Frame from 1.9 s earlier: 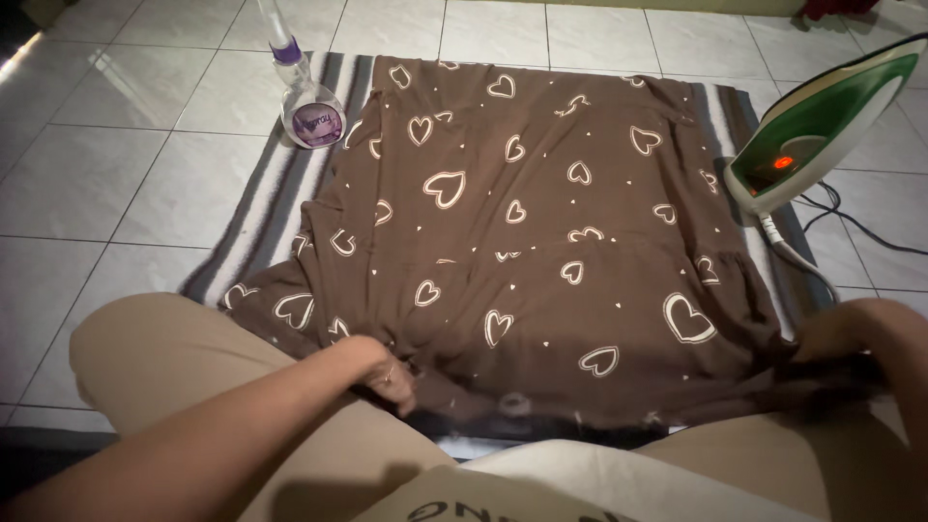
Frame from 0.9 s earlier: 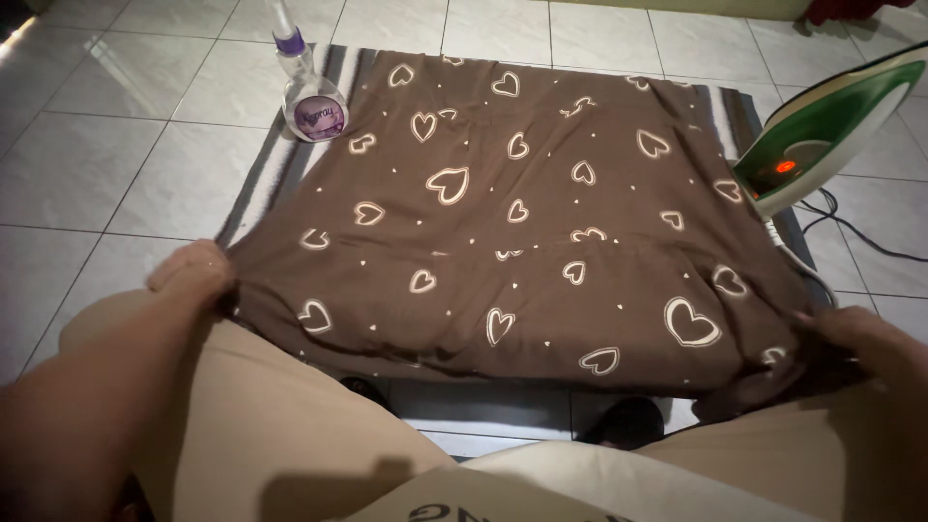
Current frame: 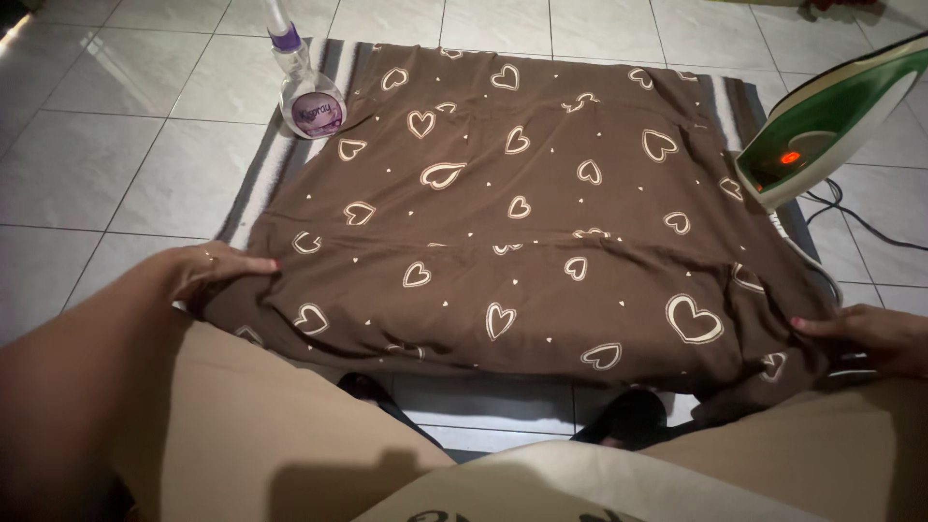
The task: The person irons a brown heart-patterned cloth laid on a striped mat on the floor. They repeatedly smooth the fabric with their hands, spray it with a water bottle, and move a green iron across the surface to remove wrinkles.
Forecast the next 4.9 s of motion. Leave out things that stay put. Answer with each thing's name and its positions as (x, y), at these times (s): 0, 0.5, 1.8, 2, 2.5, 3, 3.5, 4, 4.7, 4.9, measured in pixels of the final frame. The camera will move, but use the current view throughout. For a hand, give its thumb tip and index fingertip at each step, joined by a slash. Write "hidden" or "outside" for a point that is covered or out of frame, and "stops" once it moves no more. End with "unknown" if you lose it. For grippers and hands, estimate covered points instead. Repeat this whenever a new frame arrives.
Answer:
green and white iron: (825, 125) (825, 125) (825, 125) (825, 125) (825, 125) (825, 125) (839, 127) (857, 181) (733, 241) (742, 222)
left hand: (269, 270)/(239, 283) (207, 300)/(171, 287) (473, 328)/(487, 319) (470, 341)/(489, 336) (449, 367)/(478, 369) (473, 408)/(500, 391) (485, 402)/(537, 369) (450, 283)/(456, 242) (383, 278)/(356, 211) (383, 282)/(352, 206)
right hand: (794, 323)/(808, 347) (812, 358)/(835, 375) (802, 335)/(822, 352) (812, 343)/(831, 367) (822, 358)/(843, 349) (820, 244)/(837, 232) (816, 171)/(833, 159) (857, 149)/(865, 146) (717, 208)/(742, 184) (739, 186)/(765, 181)

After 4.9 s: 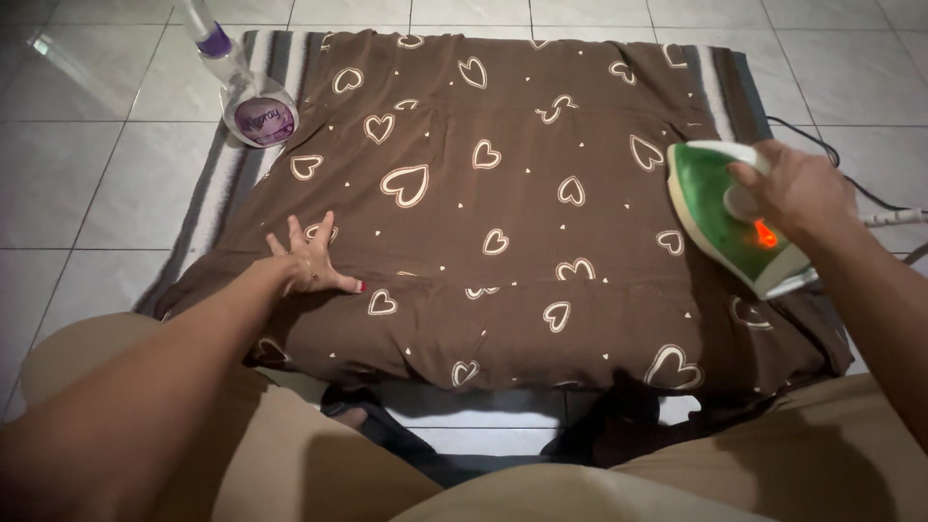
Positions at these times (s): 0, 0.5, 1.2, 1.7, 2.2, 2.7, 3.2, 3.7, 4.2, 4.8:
green and white iron: (737, 213) (738, 188) (764, 198) (731, 148) (748, 203) (686, 242) (639, 175) (663, 137) (740, 165) (724, 231)
left hand: (365, 291)/(329, 213) (363, 283)/(328, 209) (429, 245)/(385, 186) (425, 245)/(382, 186) (426, 245)/(384, 186) (429, 248)/(387, 182) (430, 249)/(384, 181) (430, 249)/(384, 181) (427, 249)/(381, 181) (374, 240)/(340, 202)
right hand: (732, 171)/(761, 162) (739, 135)/(772, 145) (762, 146)/(802, 147) (728, 96)/(761, 101) (752, 149)/(785, 165) (692, 230)/(689, 211) (637, 167)/(641, 139) (664, 126)/(678, 97) (743, 156)/(772, 137) (725, 219)/(726, 208)

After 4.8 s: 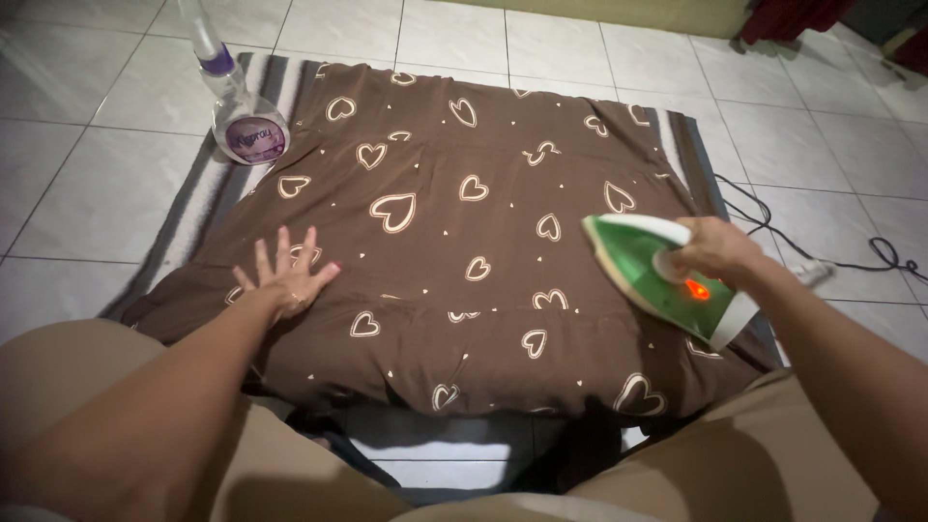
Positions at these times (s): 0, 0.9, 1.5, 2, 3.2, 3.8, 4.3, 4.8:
green and white iron: (667, 274) (493, 255) (499, 197) (588, 230) (486, 225) (503, 230) (547, 267) (562, 184)
left hand: (341, 268)/(308, 228) (303, 275)/(248, 233) (304, 278)/(248, 237) (295, 271)/(273, 229) (396, 292)/(363, 241) (394, 292)/(362, 242) (401, 308)/(360, 240) (403, 310)/(361, 241)
right hand: (669, 263)/(670, 253) (498, 226)/(499, 214) (503, 176)/(510, 162) (588, 211)/(609, 191) (471, 178)/(490, 177) (486, 195)/(491, 179) (551, 248)/(536, 228) (561, 163)/(553, 145)

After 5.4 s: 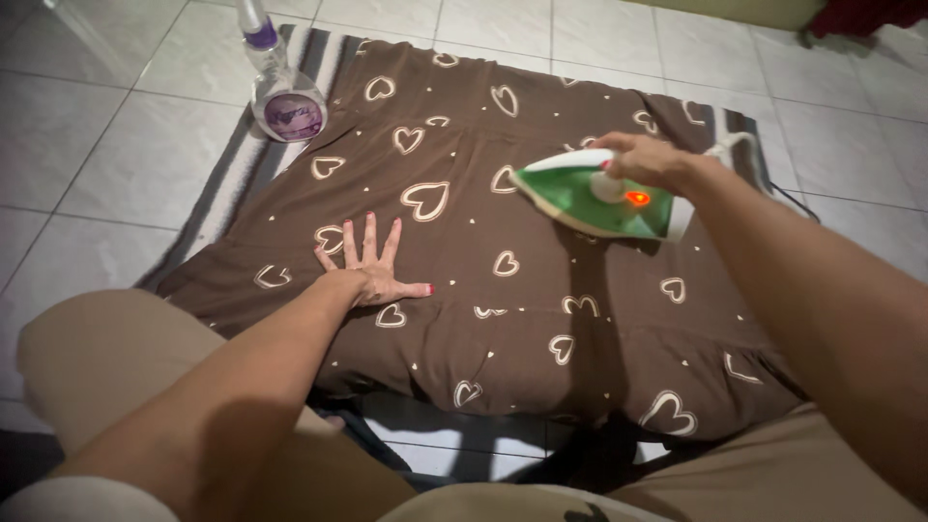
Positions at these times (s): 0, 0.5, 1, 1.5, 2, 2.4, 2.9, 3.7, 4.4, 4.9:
green and white iron: (603, 193) (560, 269) (483, 269) (620, 266) (686, 273) (684, 270) (689, 273) (623, 300) (615, 292) (603, 265)
clear spray bottle with purple label: (280, 87) (280, 87) (280, 87) (280, 87) (280, 87) (291, 80) (315, 219) (529, 280) (349, 203) (329, 243)
left hand: (434, 296)/(396, 221) (403, 269)/(374, 218) (348, 254)/(330, 217) (333, 197)/(301, 158) (304, 52)/outside (298, 48)/outside (310, 77)/(315, 128) (653, 128)/(634, 177) (402, 40)/(396, 87) (402, 124)/(396, 150)
right hand: (610, 180)/(586, 151) (568, 254)/(542, 232) (472, 247)/(446, 219) (618, 231)/(625, 200) (690, 232)/(705, 206) (687, 229)/(701, 205) (692, 231)/(707, 206) (611, 270)/(605, 234) (607, 257)/(611, 224) (592, 227)/(599, 199)

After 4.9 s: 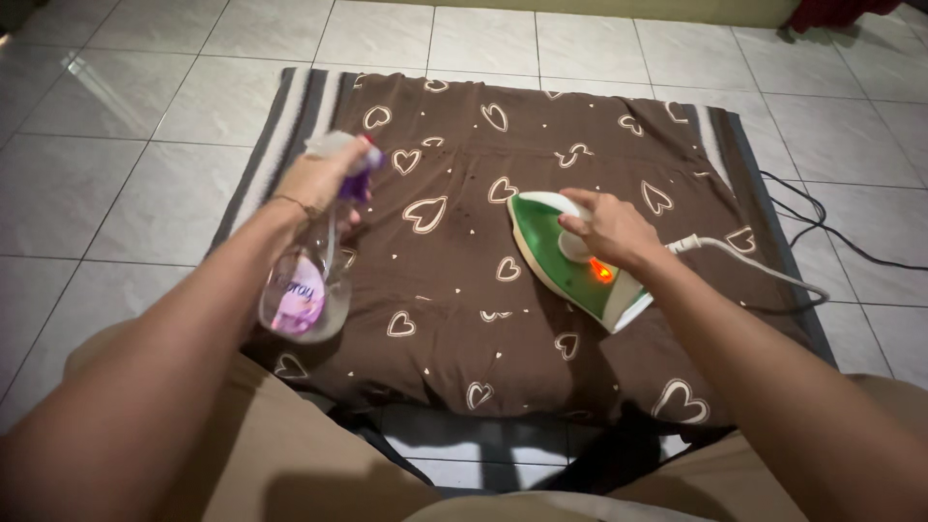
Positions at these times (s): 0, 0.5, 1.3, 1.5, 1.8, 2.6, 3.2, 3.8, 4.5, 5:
green and white iron: (576, 255) (560, 220) (526, 205) (493, 235) (481, 259) (625, 202) (699, 220) (733, 235) (654, 272) (514, 268)
clear spray bottle with purple label: (312, 261) (254, 109) (272, 141) stops
left hand: (368, 145)/(367, 170) (253, 67)/(187, 28) (296, 190)/(222, 164) (340, 243)/(288, 203) (387, 263)/(358, 220) (434, 284)/(392, 234) (432, 285)/(391, 235) (430, 285)/(390, 236) (412, 283)/(387, 238) (275, 269)/(248, 234)
right hand: (560, 220)/(565, 193) (548, 181)/(558, 158) (505, 168)/(515, 146) (470, 204)/(472, 178) (456, 239)/(446, 205) (614, 168)/(621, 141) (694, 183)/(709, 159) (736, 191)/(768, 185) (658, 261)/(656, 247) (523, 255)/(509, 242)

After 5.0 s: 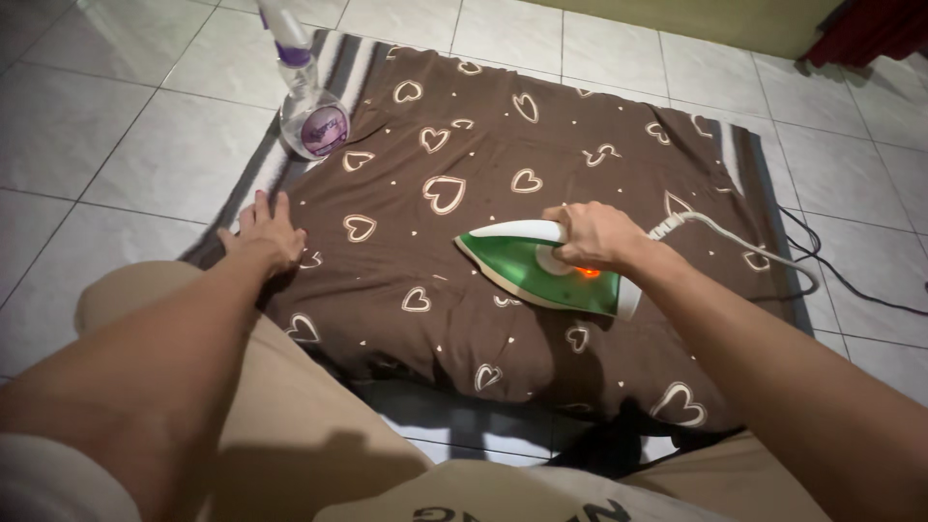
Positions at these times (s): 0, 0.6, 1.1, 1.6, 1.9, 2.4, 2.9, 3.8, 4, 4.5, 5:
green and white iron: (551, 264) (454, 240) (382, 222) (357, 216) (390, 221) (415, 234) (430, 213) (554, 222) (570, 197) (676, 252) (750, 304)
left hand: (303, 233)/(279, 193) (267, 216)/(251, 213) (240, 232)/(216, 218) (247, 217)/(236, 222) (267, 218)/(242, 222) (260, 223)/(246, 228) (264, 231)/(250, 216) (286, 244)/(254, 207) (283, 243)/(250, 207) (300, 241)/(278, 180) (475, 259)/(463, 212)
right hand: (564, 252)/(549, 237) (466, 226)/(448, 206) (381, 208)/(371, 191) (361, 197)/(342, 182) (399, 202)/(383, 191) (423, 215)/(410, 200) (430, 192)/(438, 180) (556, 204)/(570, 192) (566, 181)/(585, 168) (677, 239)/(700, 231) (751, 290)/(784, 281)

